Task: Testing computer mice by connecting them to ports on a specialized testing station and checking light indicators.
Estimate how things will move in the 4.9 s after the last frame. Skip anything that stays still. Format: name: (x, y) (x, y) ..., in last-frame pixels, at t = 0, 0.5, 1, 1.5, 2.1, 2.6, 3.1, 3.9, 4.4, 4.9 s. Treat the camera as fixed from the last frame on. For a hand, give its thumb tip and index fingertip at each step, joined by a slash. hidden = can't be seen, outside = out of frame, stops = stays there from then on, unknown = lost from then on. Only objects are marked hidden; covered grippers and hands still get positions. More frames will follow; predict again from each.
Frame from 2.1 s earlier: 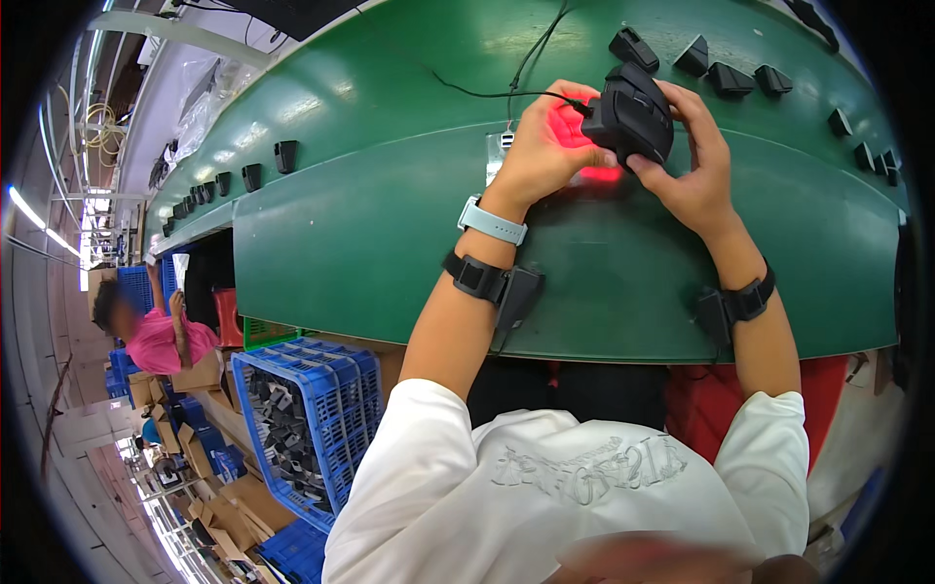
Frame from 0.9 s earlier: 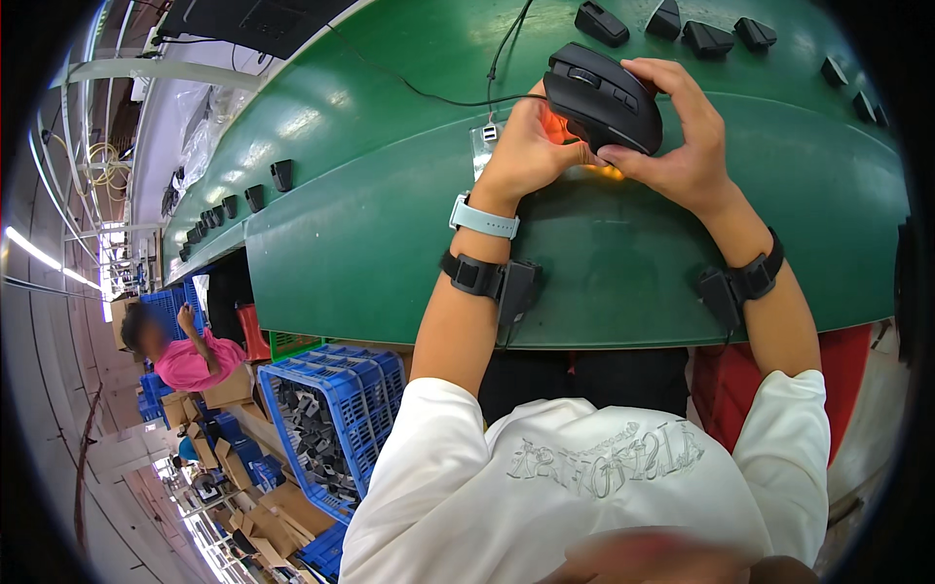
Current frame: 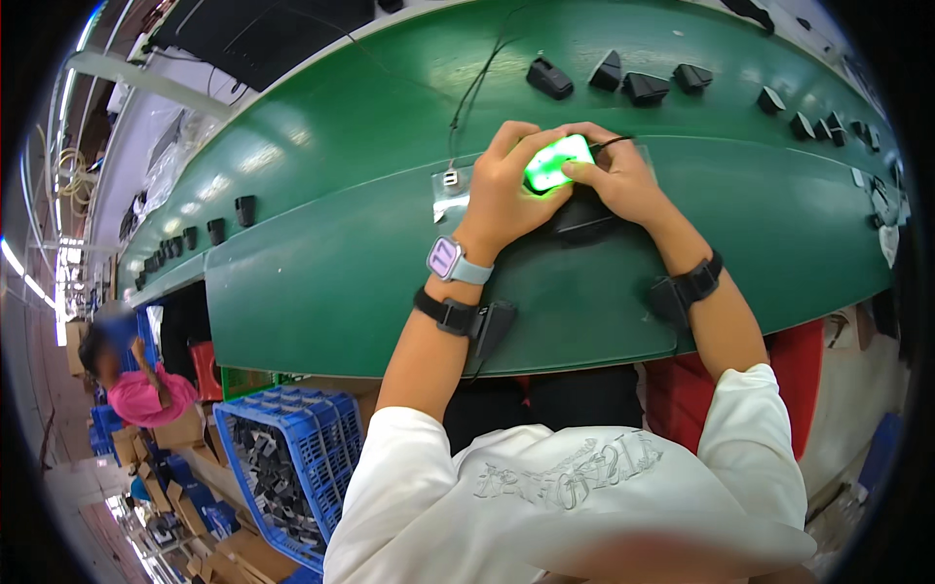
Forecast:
black computer mouse: (581, 219) (581, 219) (581, 219) (581, 219) (581, 219) (581, 219) (581, 219) (581, 219) (570, 218) (610, 97)
black mouse charging dock: (557, 162) (563, 161) (564, 162) (575, 161) (541, 158) (290, 171) stops
black mouse charging dock: (549, 77) (549, 77) (549, 77) (549, 77) (549, 77) (549, 77) (565, 60) (590, 135) (486, 124) (506, 137)
black charging cable: (617, 140) (555, 134) (587, 148) (594, 135) (549, 78) (606, 99) (580, 97) (610, 104) (477, 65) (489, 71)
left hand: (566, 181)/(566, 133) (567, 178)/(563, 133) (573, 179)/(572, 133) (590, 176)/(586, 134) (565, 157)/(544, 126) (313, 157)/(294, 166) (536, 73)/(504, 59) (566, 159)/(567, 110) (541, 111)/(507, 103) (520, 104)/(528, 82)
right hand: (566, 171)/(554, 136) (566, 164)/(553, 138) (577, 158)/(561, 136) (592, 152)/(574, 130) (582, 129)/(577, 134) (583, 110)/(586, 117) (598, 99)/(588, 100) (590, 125)/(588, 122) (592, 218)/(570, 157) (643, 107)/(615, 77)

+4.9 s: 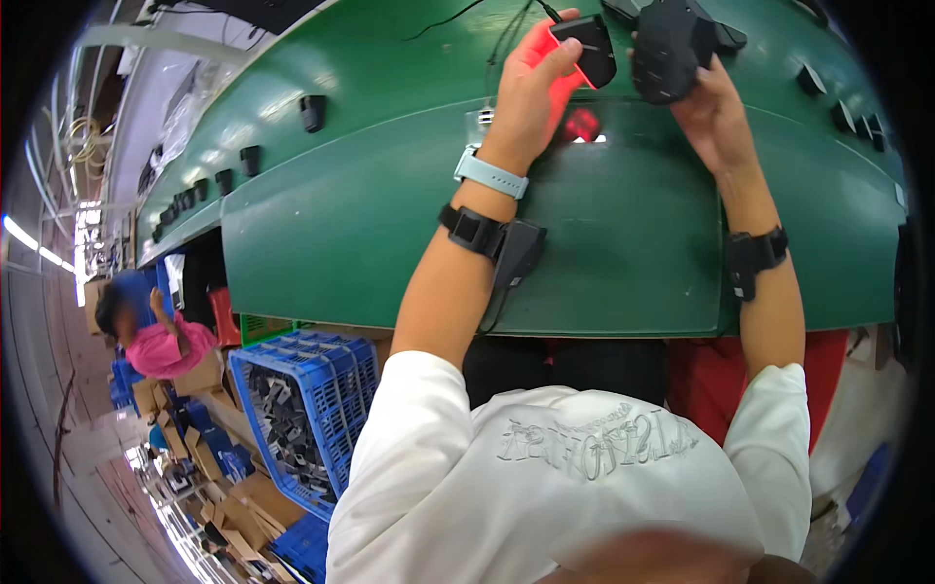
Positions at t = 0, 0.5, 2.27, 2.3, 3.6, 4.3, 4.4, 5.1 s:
black computer mouse: (672, 48) (671, 67) (623, 173) stops
black mouse charging dock: (586, 48) (636, 72) (620, 85) (621, 90) (632, 96) (631, 83) (597, 75) (356, 92)
black mouse charging dock: (619, 7) (619, 7) (619, 7) (619, 7) (619, 7) (619, 7) (619, 7) (585, 1)
black charging cable: (538, 4) (474, 14) (664, 73) (677, 76) (674, 91) (629, 31) (667, 25) (679, 39)
left hand: (573, 41)/(581, 21) (636, 82)/(616, 41) (637, 107)/(627, 60) (637, 108)/(629, 61) (645, 115)/(644, 69) (629, 106)/(618, 59) (588, 89)/(574, 53) outside/(571, 3)
right hand: (706, 65)/(675, 30) (717, 115)/(708, 52) (652, 92)/(643, 60) (645, 93)/(636, 61) (642, 92)/(631, 65) (674, 58)/(664, 56) (686, 58)/(675, 55) (665, 55)/(651, 49)

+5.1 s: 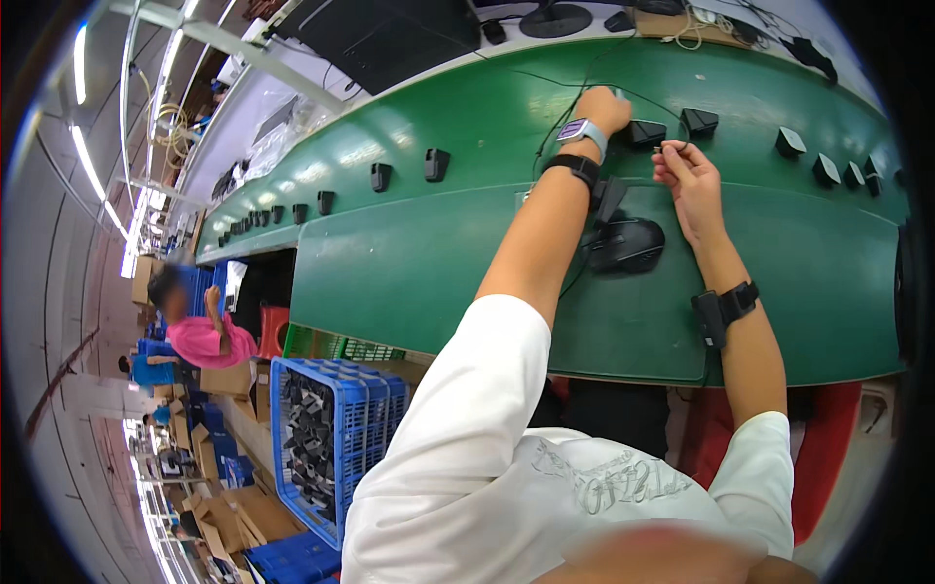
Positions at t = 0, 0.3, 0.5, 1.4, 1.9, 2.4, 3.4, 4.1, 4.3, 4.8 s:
black computer mouse: (625, 245) (625, 245) (625, 245) (625, 239) (677, 157) (640, 231) (628, 238) stops
black mouse charging dock: (619, 102) (608, 118) (606, 157) (577, 149) (592, 138) (583, 142) (569, 155) (811, 238) (857, 419) (741, 450)
black charging cable: (682, 133) (691, 142) (670, 139) (576, 97) (554, 103) (568, 115) (715, 138) (590, 159) (605, 160) (599, 162)
left hand: (630, 101)/(610, 103) (624, 120)/(601, 98) (624, 179)/(607, 132) (615, 158)/(582, 128) (583, 133)/(593, 120) (615, 153)/(600, 131) (602, 169)/(591, 155) (569, 144)/(578, 151) (590, 152)/(592, 160) (583, 158)/(584, 157)
right hand: (670, 148)/(661, 144) (679, 153)/(671, 151) (658, 154)/(650, 154) (635, 257)/(620, 201) (703, 158)/(666, 142) (659, 248)/(637, 202) (703, 154)/(691, 161) (798, 267)/(804, 195) (847, 444)/(863, 406) (740, 457)/(749, 447)

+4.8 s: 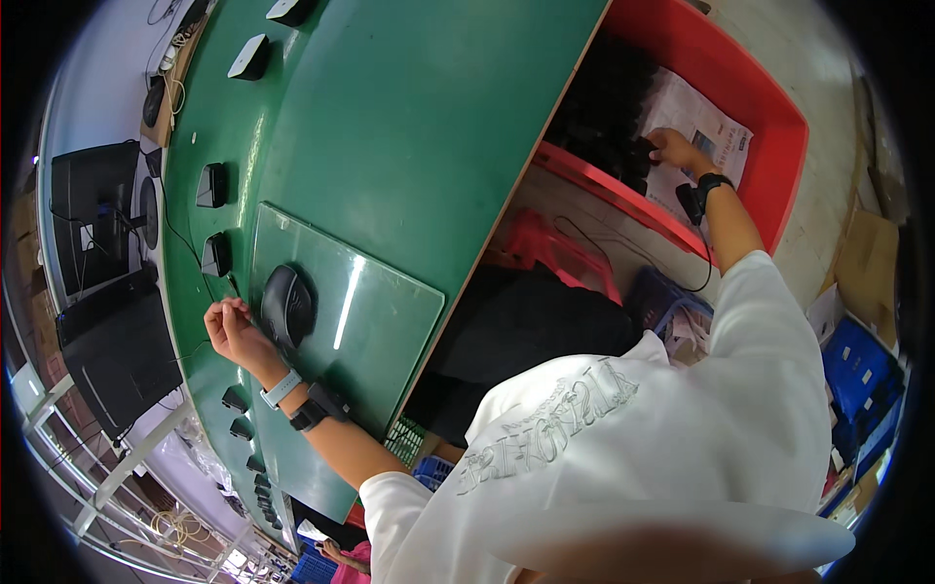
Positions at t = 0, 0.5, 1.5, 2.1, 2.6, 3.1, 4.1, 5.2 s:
black computer mouse: (286, 307) (286, 307) (286, 307) (286, 307) (286, 307) (286, 307) (213, 246) (210, 296)
black mouse charging dock: (216, 254) (216, 254) (207, 313) (234, 289) (235, 298) (224, 297) (224, 276) (243, 296)
black charging cable: (231, 286) (200, 307) (234, 272) (200, 256) (210, 278) (204, 316) (198, 377) (213, 330)
left hand: (223, 305)/(223, 302) (225, 302)/(225, 307) (192, 316)/(191, 317) (247, 290)/(219, 288) (248, 302)/(208, 295) (213, 308)/(196, 287) (222, 295)/(195, 288) (254, 299)/(230, 282)
right hand: (650, 153)/(645, 138) (652, 158)/(653, 162) (240, 264)/(231, 270) (211, 262)/(206, 261) (214, 283)/(203, 268) (237, 290)/(207, 273) (217, 240)/(207, 229) (237, 307)/(184, 280)

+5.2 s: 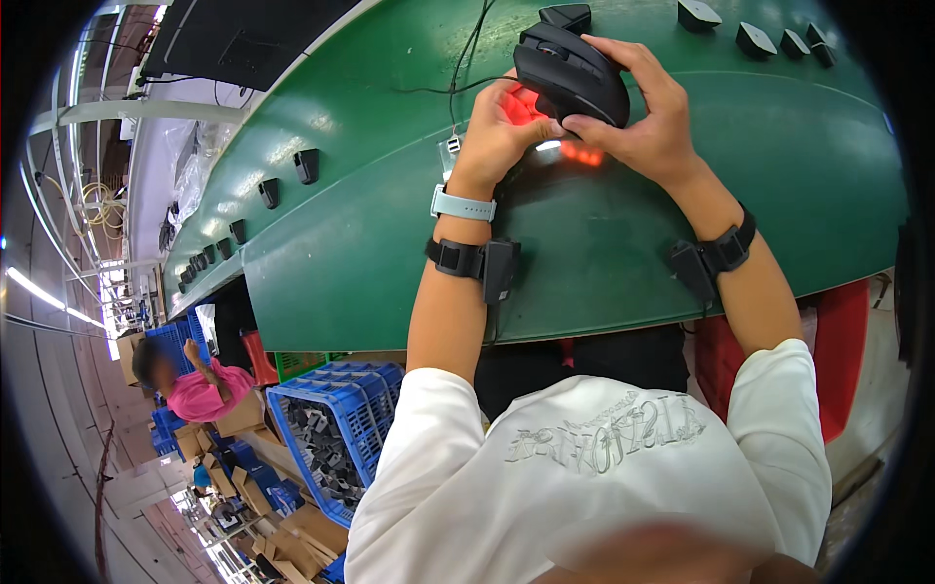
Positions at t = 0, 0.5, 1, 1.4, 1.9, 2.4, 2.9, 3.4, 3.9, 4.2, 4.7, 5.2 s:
black computer mouse: (573, 76) (573, 80) (575, 86) (573, 88) (582, 111) (585, 145) (592, 155) stops
black mouse charging dock: (541, 105) (545, 112) (547, 114) (546, 115) (493, 67) (509, 73) (559, 91) (571, 97) (559, 90) (420, 82) (385, 110) (359, 133)
black charging cable: (475, 85) (467, 92) (468, 90) (469, 90) (437, 41) (462, 21) (603, 90) (611, 98) (600, 58) (595, 47) (587, 30) (608, 79)
left hand: (568, 126)/(550, 84) (572, 135)/(557, 80) (572, 137)/(563, 85) (572, 139)/(563, 83) (468, 60)/(504, 48) (511, 67)/(506, 41) (577, 110)/(562, 65) (591, 115)/(575, 73) (582, 111)/(554, 73) (393, 77)/(421, 67) (393, 91)/(371, 103) (560, 26)/(547, 19)
right hand: (576, 115)/(588, 38) (578, 114)/(588, 40) (579, 120)/(564, 50) (579, 121)/(568, 49) (602, 135)/(569, 80) (601, 157)/(570, 100) (589, 94)/(585, 84) (591, 88)/(582, 73) (614, 57)/(612, 75) (638, 40)/(653, 71) (629, 32)/(632, 61) (616, 46)/(607, 58)

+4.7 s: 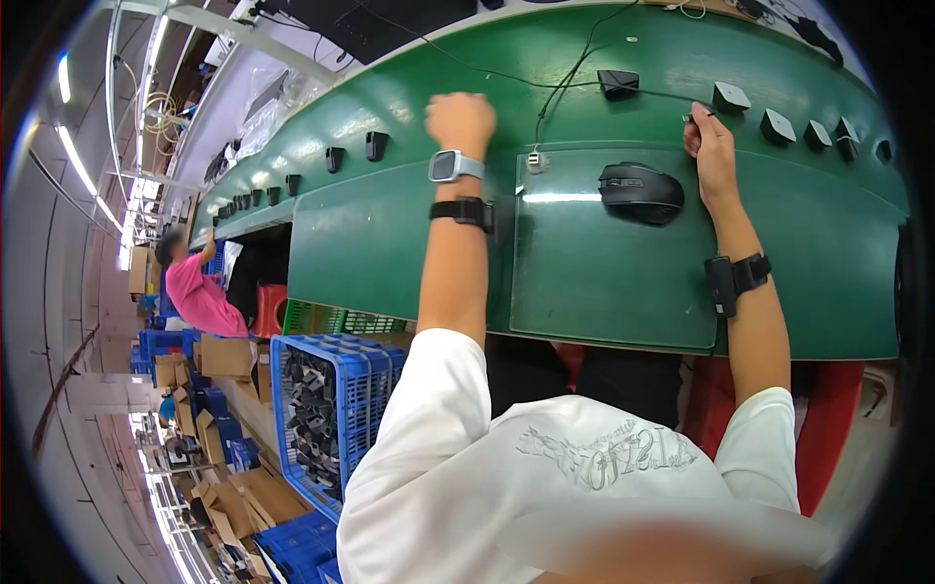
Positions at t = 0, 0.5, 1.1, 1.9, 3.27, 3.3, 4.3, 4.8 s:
black computer mouse: (640, 193) (640, 193) (640, 193) (640, 193) (696, 127) (698, 118) (676, 107) (650, 116)
black mouse charging dock: (486, 112) (455, 125) stops
black mouse charging dock: (618, 83) (649, 91) (639, 116) (640, 124) (611, 112) (615, 115) (642, 125) (629, 134)
black charging cable: (665, 96) (672, 139) (667, 158) (667, 158) (572, 77) (577, 78) (615, 80) (580, 80)
left hand: (492, 100)/(470, 104) (645, 88)/(636, 79) (623, 112)/(623, 90) (640, 123)/(641, 101) (590, 85)/(598, 85) (596, 88)/(603, 88) (643, 143)/(634, 107) (641, 150)/(640, 111)
right hand: (697, 106)/(694, 130) (684, 114)/(675, 122) (674, 116)/(668, 126) (672, 122)/(674, 138) (723, 127)/(686, 110) (722, 126)/(687, 106) (670, 136)/(684, 91) (652, 150)/(673, 93)

